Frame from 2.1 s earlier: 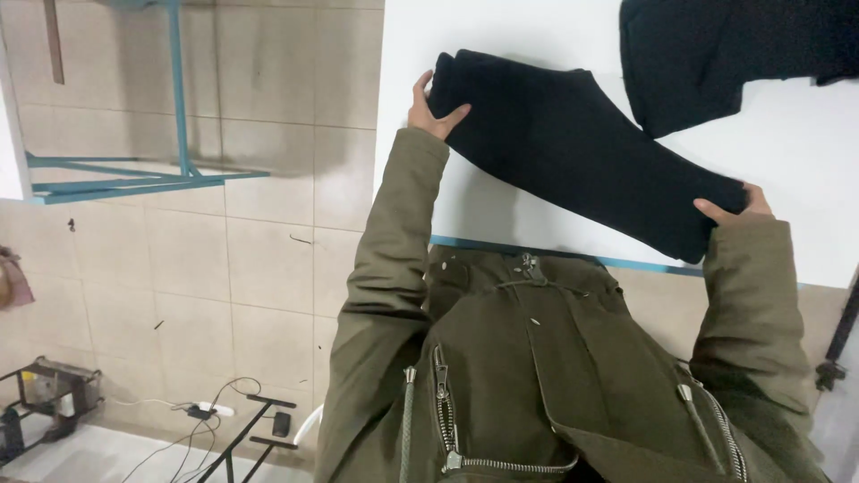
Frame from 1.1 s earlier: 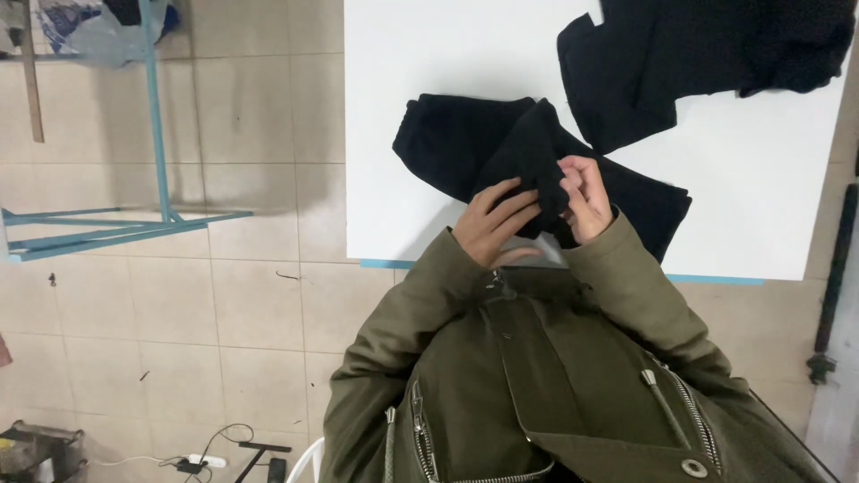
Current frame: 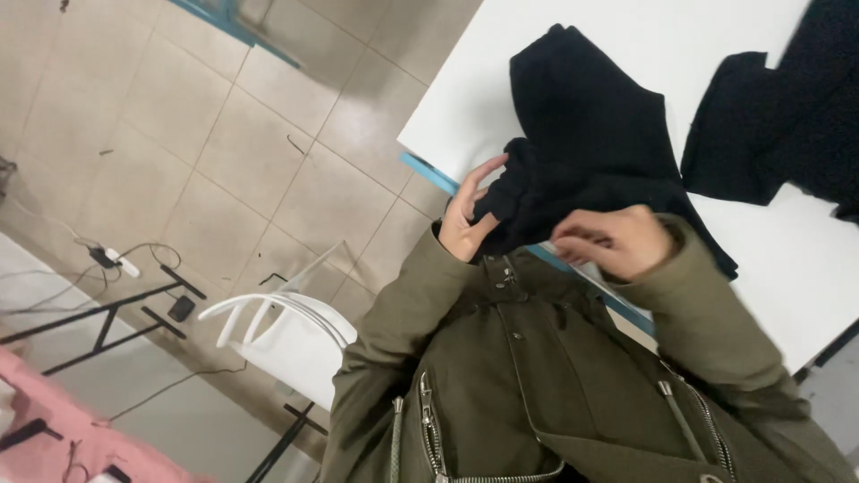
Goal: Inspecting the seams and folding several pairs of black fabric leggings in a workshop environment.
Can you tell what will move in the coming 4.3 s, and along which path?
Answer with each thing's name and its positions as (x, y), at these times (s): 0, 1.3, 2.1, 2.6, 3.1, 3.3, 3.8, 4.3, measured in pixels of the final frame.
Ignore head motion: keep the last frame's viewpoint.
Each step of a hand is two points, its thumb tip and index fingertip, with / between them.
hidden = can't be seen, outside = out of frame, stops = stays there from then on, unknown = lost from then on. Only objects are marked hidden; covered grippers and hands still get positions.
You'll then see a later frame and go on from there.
black leggings: (597, 154) (125, 397) (149, 419) (161, 427) (156, 411) (168, 369) (181, 367) (179, 377)
left hand: (505, 211)/(503, 157) (114, 451)/(99, 451) outside outside (152, 482)/outside (176, 425)/(155, 430) (186, 426)/(183, 404) (180, 450)/(182, 427)
right hand: (562, 244)/(558, 239) (120, 349)/(106, 337) (187, 338)/(176, 349) (170, 349)/(170, 351) (159, 323)/(157, 336) (149, 339)/(134, 337) (128, 334)/(132, 333) (133, 330)/(137, 334)

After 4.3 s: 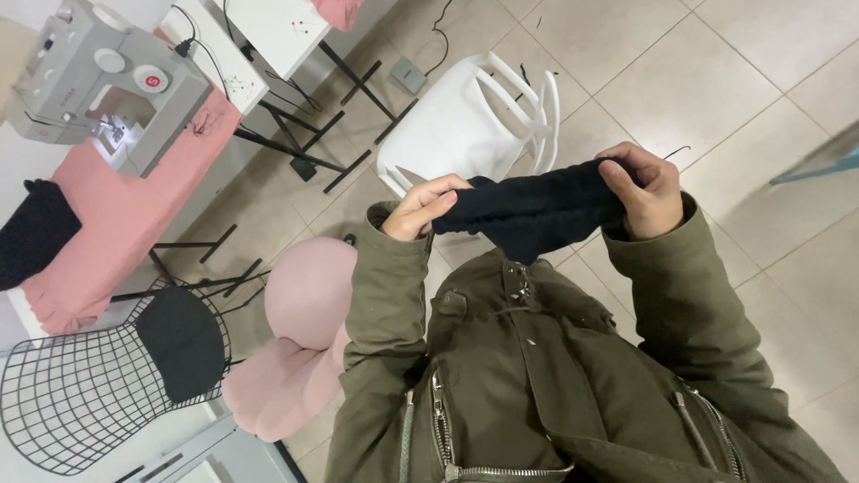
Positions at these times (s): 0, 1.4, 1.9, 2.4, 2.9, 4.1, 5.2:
black leggings: (533, 211) (540, 231) (518, 233) (520, 230) (509, 229) (478, 219) (531, 282)
left hand: (451, 197)/(473, 195) (471, 228)/(482, 219) (446, 209)/(464, 221) (446, 208)/(463, 225) (434, 195)/(438, 181) (446, 164)/(432, 163) (565, 260)/(579, 240)
right hand: (605, 168)/(596, 165) (609, 176)/(597, 178) (590, 191)/(580, 193) (588, 190)/(577, 194) (560, 263)/(559, 254) (490, 331)/(457, 322) (487, 351)/(457, 337)

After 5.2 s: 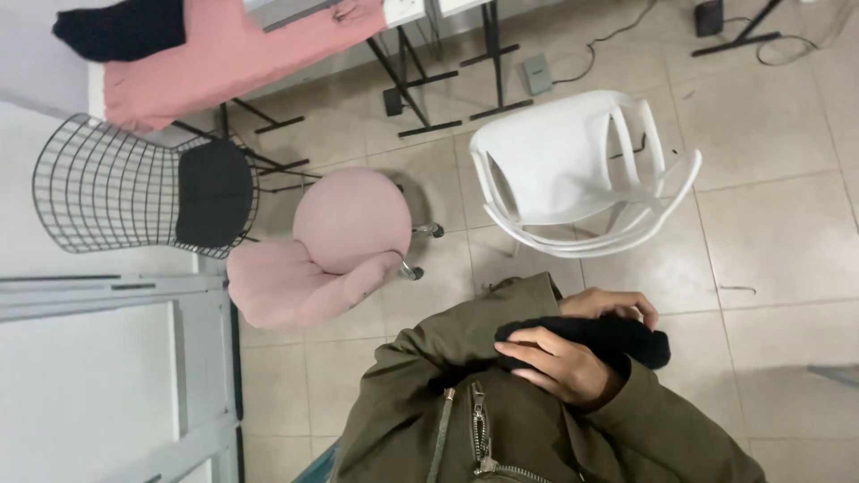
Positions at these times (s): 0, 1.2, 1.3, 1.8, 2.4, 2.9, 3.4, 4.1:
black leggings: (591, 339) (471, 150) (463, 140) (467, 84) (572, 212) (801, 413) outside outside
left hand: (629, 338)/(653, 328) outside outside outside (568, 162)/(586, 192) (822, 371)/(849, 383) outside outside
right hand: (518, 376)/(500, 348) (460, 163)/(469, 155) (456, 151)/(472, 148) (444, 86)/(449, 105) (559, 230)/(555, 234) (779, 426)/(798, 413) outside outside

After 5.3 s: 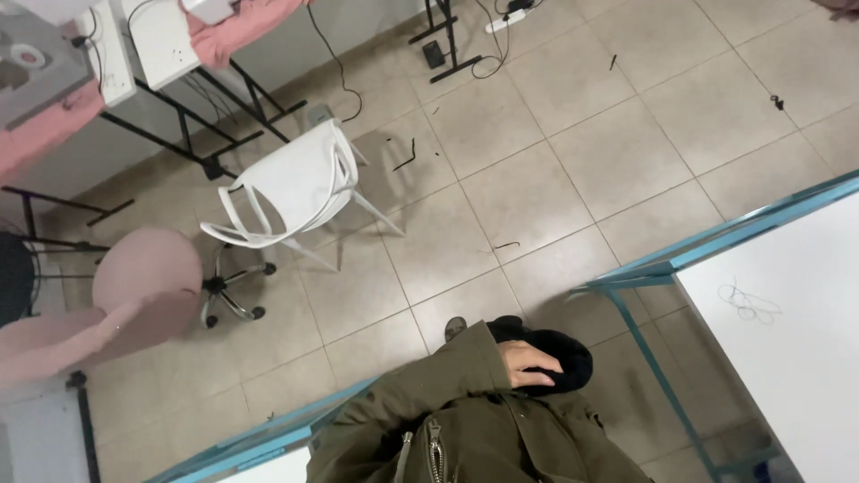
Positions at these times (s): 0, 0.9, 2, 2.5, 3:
black leggings: (553, 357) (550, 354) (105, 264) (35, 186) (74, 132)
dark thread snips: hidden hidden (153, 162) (83, 142) (43, 98)
left hand: (548, 387)/(559, 374) (547, 373)/(556, 360) (104, 276)/(110, 272) (33, 194)/(50, 187) (71, 142)/(87, 144)
right hand: (838, 386)/(836, 391) (834, 318)/(829, 323) (234, 163)/(241, 166) (176, 149)/(183, 153) (122, 126)/(129, 130)

